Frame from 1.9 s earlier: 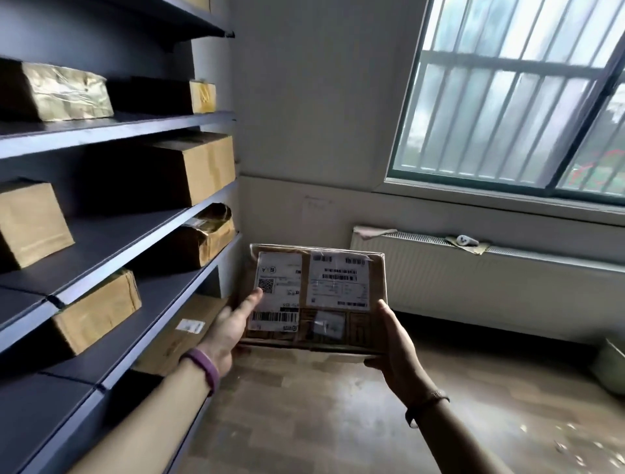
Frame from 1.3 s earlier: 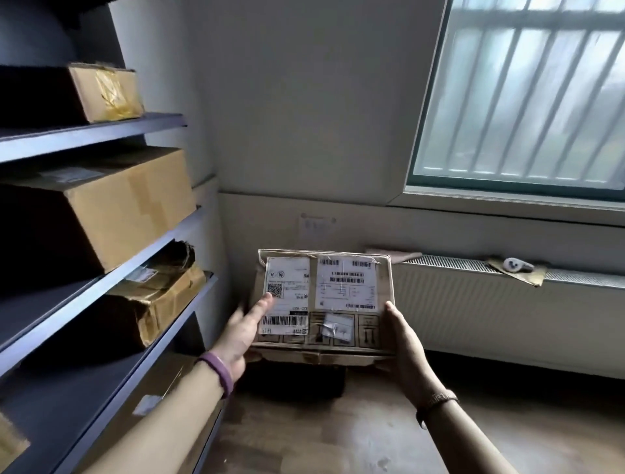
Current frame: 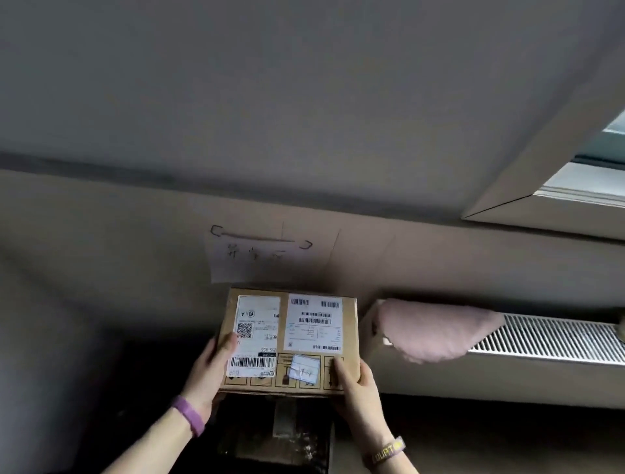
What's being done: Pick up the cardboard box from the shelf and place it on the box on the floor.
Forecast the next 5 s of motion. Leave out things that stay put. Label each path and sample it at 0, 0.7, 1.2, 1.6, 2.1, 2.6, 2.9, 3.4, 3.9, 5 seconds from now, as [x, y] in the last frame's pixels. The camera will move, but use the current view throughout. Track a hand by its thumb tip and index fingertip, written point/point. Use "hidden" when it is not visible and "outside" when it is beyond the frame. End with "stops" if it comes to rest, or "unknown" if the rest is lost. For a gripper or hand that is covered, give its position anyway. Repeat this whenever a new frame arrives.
PICO cardboard box with shipping labels: [290, 341] [314, 336] [314, 346] [314, 346] [314, 346] hidden hidden hidden hidden hidden
left hand: [238, 333]/[235, 329] [277, 327]/[273, 323] [236, 296]/[239, 295] [95, 242]/[114, 244] unknown
right hand: [330, 359]/[338, 353] [339, 361]/[347, 369] [311, 313]/[302, 318] [261, 213]/[253, 230] unknown

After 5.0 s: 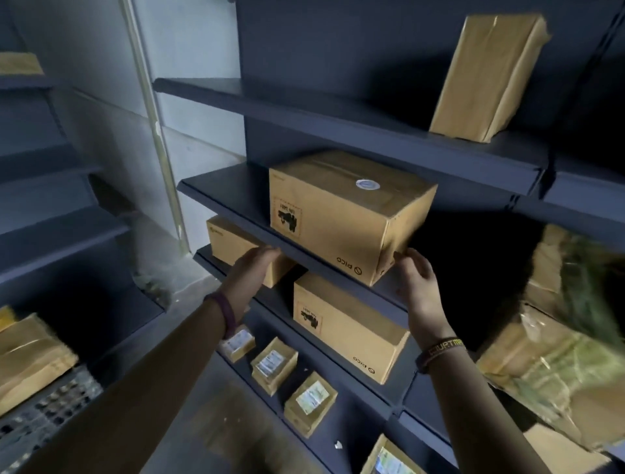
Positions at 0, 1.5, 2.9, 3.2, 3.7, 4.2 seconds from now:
PICO cardboard box with round sticker: [350, 212] [248, 245] [245, 233] [227, 226] [234, 222] [255, 208]
left hand: [277, 246]/[281, 247] [178, 210]/[178, 206] [158, 241]/[178, 209] [176, 216]/[192, 196] [168, 194]/[183, 194] [156, 196]/[185, 204]
right hand: [398, 254]/[408, 248] [306, 238]/[306, 241] [230, 313]/[256, 283] [159, 272]/[221, 241] [197, 272]/[250, 258] [287, 297]/[299, 279]

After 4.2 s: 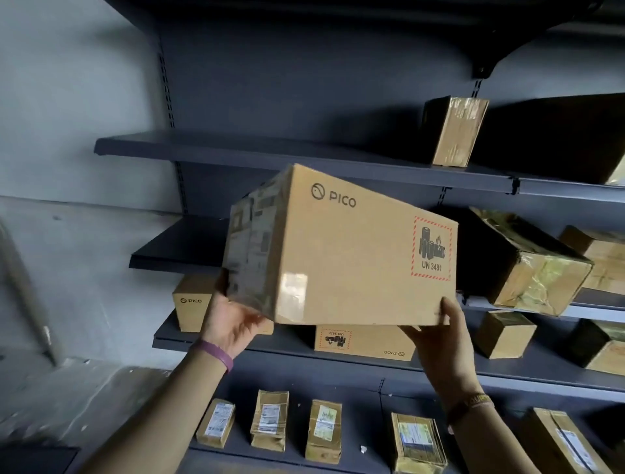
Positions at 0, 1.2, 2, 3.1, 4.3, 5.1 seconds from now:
PICO cardboard box with round sticker: [337, 249] [467, 300] outside outside outside outside
left hand: [234, 269]/[262, 268] [368, 315]/[369, 292] outside outside outside outside
right hand: [435, 301]/[424, 287] [518, 333]/[506, 311] outside outside outside outside

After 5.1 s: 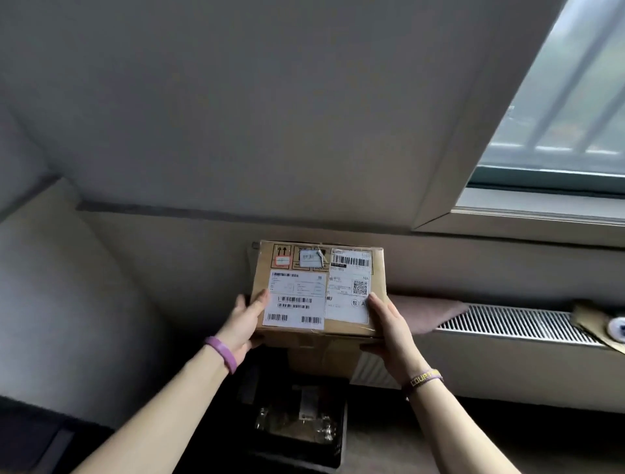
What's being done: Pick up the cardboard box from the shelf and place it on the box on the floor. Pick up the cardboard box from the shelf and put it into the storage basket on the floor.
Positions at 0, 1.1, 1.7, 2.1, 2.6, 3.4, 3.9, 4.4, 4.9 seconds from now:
PICO cardboard box with round sticker: [318, 293] [331, 266] [310, 302] hidden hidden hidden hidden hidden hidden
left hand: [268, 287]/[241, 292] [289, 252]/[283, 259] outside unknown
right hand: [366, 295]/[359, 286] [361, 258]/[373, 241] [67, 344]/[61, 310] unknown

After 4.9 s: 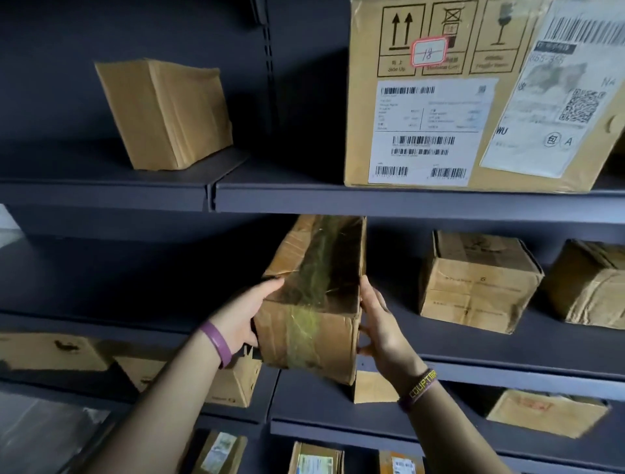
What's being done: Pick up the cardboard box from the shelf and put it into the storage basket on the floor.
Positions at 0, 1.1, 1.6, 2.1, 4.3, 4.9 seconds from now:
long worn cardboard box with clear tape: [314, 295] [296, 320] [295, 339] [293, 357] hidden hidden
left hand: [285, 276]/[287, 287] [213, 364]/[240, 359] unknown
right hand: [364, 280]/[350, 276] [269, 397]/[295, 369] unknown

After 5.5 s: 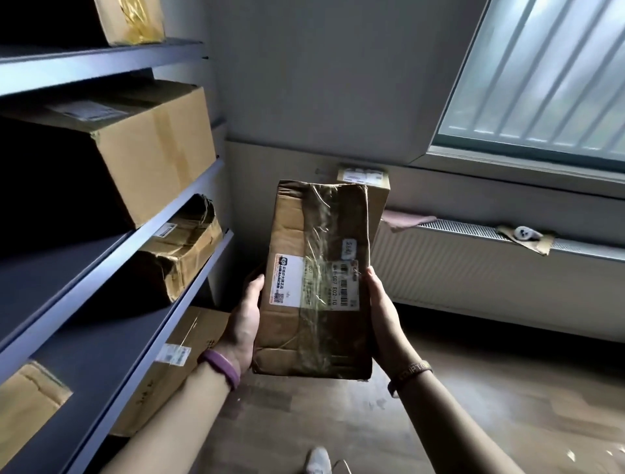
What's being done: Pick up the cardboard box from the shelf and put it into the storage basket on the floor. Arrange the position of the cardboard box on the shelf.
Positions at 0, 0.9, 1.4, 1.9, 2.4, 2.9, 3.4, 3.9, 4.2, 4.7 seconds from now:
long worn cardboard box with clear tape: [316, 280] [299, 213] [295, 251] [293, 291] [290, 297] [292, 282] [288, 287] [288, 287] [288, 287] hidden
left hand: [265, 274]/[286, 278] [281, 192]/[286, 191] [282, 227]/[280, 230] [281, 268]/[281, 268] [279, 278]/[279, 273] [285, 256]/[285, 254] [279, 182]/[277, 182] [256, 151]/[245, 149] [216, 160]/[195, 157] [54, 399]/outside
right hand: [359, 267]/[340, 259] [324, 182]/[316, 188] [311, 225]/[310, 227] [305, 266]/[305, 268] [302, 278]/[300, 281] [297, 254]/[298, 258] [286, 179]/[285, 182] [264, 148]/[257, 146] [227, 156]/[213, 154] [95, 329]/[45, 326]

